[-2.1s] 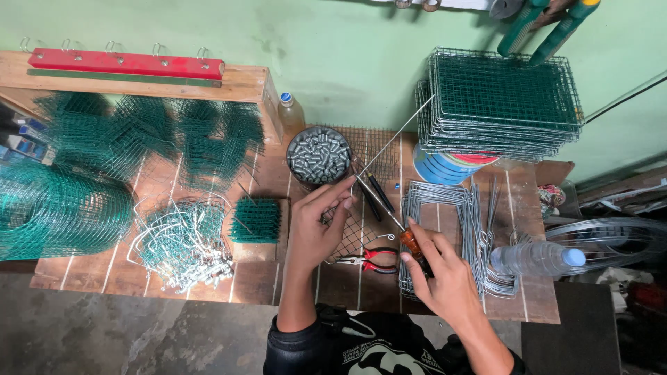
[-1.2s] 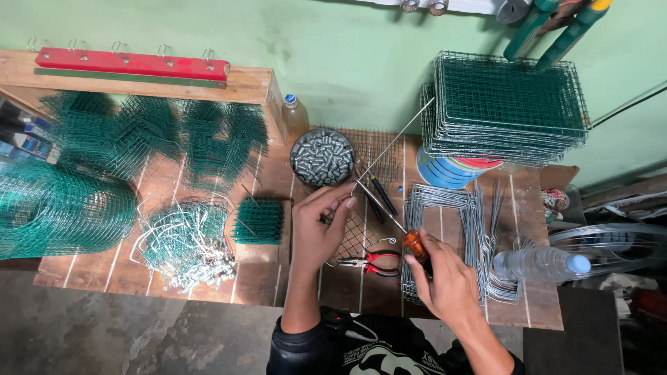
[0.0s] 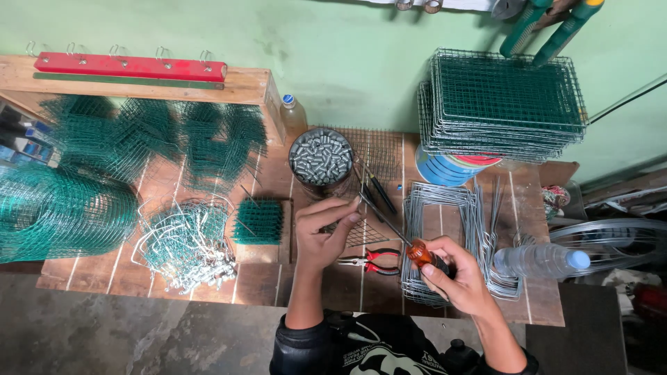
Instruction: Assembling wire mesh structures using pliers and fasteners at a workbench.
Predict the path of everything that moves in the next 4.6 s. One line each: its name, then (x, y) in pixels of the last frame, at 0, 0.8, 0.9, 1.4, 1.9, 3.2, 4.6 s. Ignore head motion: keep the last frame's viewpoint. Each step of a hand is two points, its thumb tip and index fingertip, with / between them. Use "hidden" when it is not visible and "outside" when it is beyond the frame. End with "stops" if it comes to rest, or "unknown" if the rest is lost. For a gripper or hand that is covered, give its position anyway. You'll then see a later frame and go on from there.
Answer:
thin steel wire: (362, 195) (356, 202) (355, 203) (357, 208) (353, 208) (357, 209) (360, 213)
left hand: (358, 214)/(357, 199) (351, 218)/(352, 206) (350, 220)/(352, 209) (353, 225)/(355, 214) (349, 220)/(347, 216) (354, 225)/(354, 223) (352, 229)/(353, 226)
right hand: (424, 267)/(420, 252) (421, 273)/(420, 254) (421, 273)/(418, 259) (427, 275)/(415, 265) (417, 273)/(410, 255) (425, 270)/(417, 249) (428, 279)/(431, 251)

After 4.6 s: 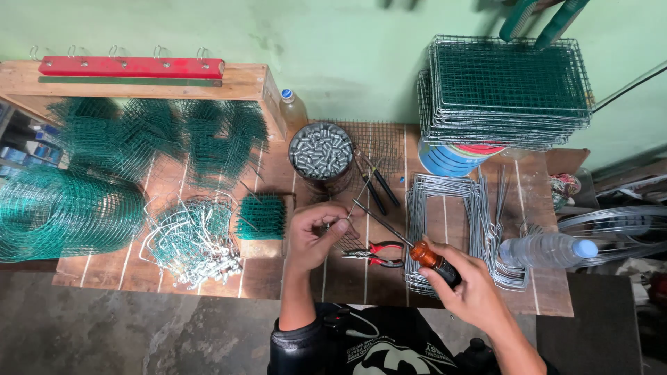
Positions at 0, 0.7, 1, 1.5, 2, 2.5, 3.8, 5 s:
orange and black screwdriver: (413, 247) (411, 243) (414, 241) (425, 228) (454, 238) (460, 255) (419, 224) (426, 211)
thin steel wire: (353, 206) (347, 206) (347, 205) (345, 198) (370, 205) (382, 215) (354, 185) (361, 179)
left hand: (346, 222)/(347, 220) (343, 211)/(345, 210) (345, 207)/(347, 208) (341, 207)/(345, 205) (365, 214)/(370, 211) (376, 228)/(380, 226) (352, 195)/(354, 194) (361, 189)/(360, 190)
right hand: (424, 271)/(428, 243) (443, 275)/(429, 239) (448, 273)/(429, 238) (463, 256)/(439, 226) (468, 269)/(464, 222) (475, 285)/(470, 245) (434, 254)/(427, 214) (442, 235)/(439, 202)

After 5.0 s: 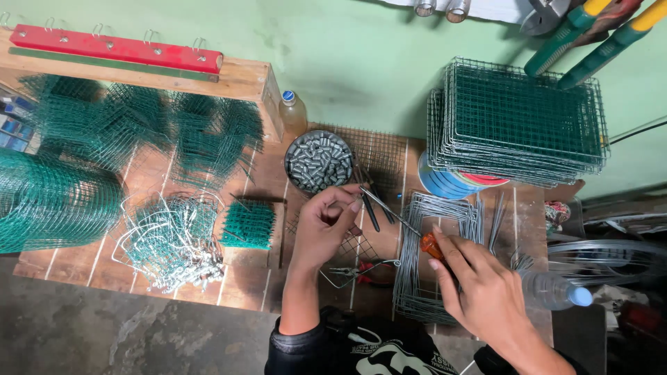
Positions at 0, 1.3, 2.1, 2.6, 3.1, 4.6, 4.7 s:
orange and black screwdriver: (423, 237) (428, 229) (424, 231) (425, 232) (427, 236) (436, 250) (437, 250)
thin steel wire: (359, 195) (366, 188) (369, 186) (371, 182) (375, 178) (381, 188) (382, 187)
left hand: (358, 205)/(356, 207) (365, 198)/(358, 203) (372, 199)/(369, 190) (373, 186)/(372, 180) (372, 184)/(373, 179) (377, 190)/(375, 191) (379, 188)/(376, 190)
right hand: (437, 263)/(438, 229) (439, 254)/(441, 222) (434, 256)/(439, 223) (435, 258)/(440, 225) (443, 261)/(445, 232) (468, 258)/(444, 242) (468, 258)/(443, 243)

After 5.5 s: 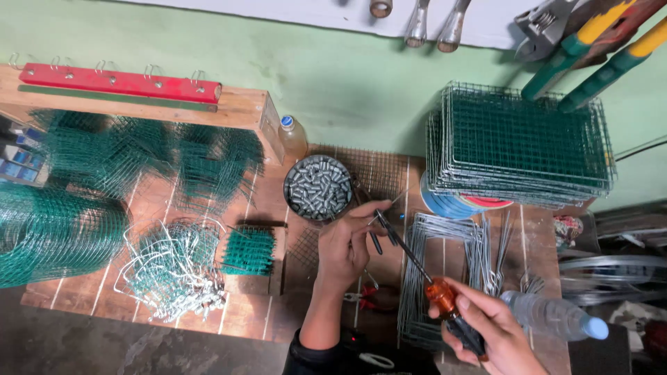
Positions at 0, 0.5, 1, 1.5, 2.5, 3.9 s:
orange and black screwdriver: (432, 284) (434, 292) (435, 298) (434, 299) (434, 298) (435, 285)
thin steel wire: (375, 219) (382, 221) (384, 229) (377, 231) (376, 232) (381, 221)
left hand: (364, 219)/(365, 219) (373, 222)/(370, 223) (377, 225)/(376, 226) (369, 232)/(366, 230) (369, 236)/(371, 230) (373, 228)/(370, 224)
right hand: (463, 299)/(439, 278) (466, 312)/(440, 290) (465, 317)/(434, 293) (466, 317)/(441, 292) (468, 315)/(441, 293) (451, 323)/(448, 283)

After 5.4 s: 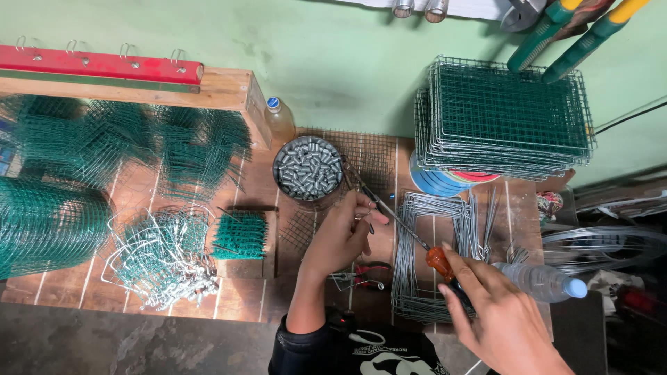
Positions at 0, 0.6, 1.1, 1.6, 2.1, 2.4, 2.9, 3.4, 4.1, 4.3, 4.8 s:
orange and black screwdriver: (429, 250) (430, 249) (428, 250) (427, 250) (429, 256) (392, 260) (382, 254) (372, 254) (362, 250) stops
thin steel wire: (365, 205) (367, 206) (366, 207) (361, 206) (330, 219) (315, 222) (301, 234) (280, 237) (267, 217) (269, 212) (271, 206)
left hand: (370, 219)/(369, 208) (369, 214)/(369, 201) (372, 209)/(379, 206) (366, 209)/(374, 197) (331, 223)/(339, 192) (320, 222)/(320, 195) (308, 237)/(304, 209) (287, 238)/(282, 211) (279, 226)/(275, 196) (279, 221)/(273, 192) (280, 214)/(275, 185)
right hand: (448, 291)/(448, 241) (446, 292)/(446, 242) (439, 291)/(444, 245) (445, 285)/(448, 251) (440, 283)/(443, 248) (405, 281)/(403, 253) (396, 273)/(398, 248) (377, 245)/(378, 221) (329, 180)/(320, 159) (327, 180)/(323, 156) (322, 182)/(322, 159)

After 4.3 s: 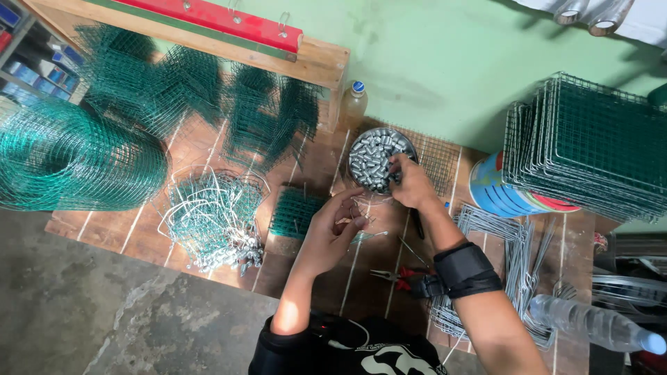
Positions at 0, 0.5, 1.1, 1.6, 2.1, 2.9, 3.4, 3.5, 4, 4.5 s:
thin steel wire: (351, 209) (353, 203) (349, 200) (356, 190) (404, 183) (403, 191) (404, 192) (403, 192) (398, 198) (405, 206)
small oval metal weight: hidden hidden (387, 182) (400, 181) (442, 192) (448, 197) (449, 199) (448, 198) (422, 199) (403, 206)
left hand: (360, 221)/(360, 190) (361, 214)/(361, 182) (359, 214)/(358, 184) (366, 205)/(363, 173) (397, 212)/(399, 173) (395, 219)/(399, 180) (396, 221)/(401, 180) (396, 221)/(401, 182) (408, 233)/(404, 181) (406, 229)/(409, 200)
right hand: (392, 184)/(393, 160) (386, 186)/(393, 162) (384, 188)/(387, 176) (402, 185)/(400, 172) (445, 201)/(448, 182) (447, 207)/(449, 187) (444, 205)/(444, 188) (444, 206)/(445, 186) (422, 207)/(428, 185) (428, 205)/(428, 188)

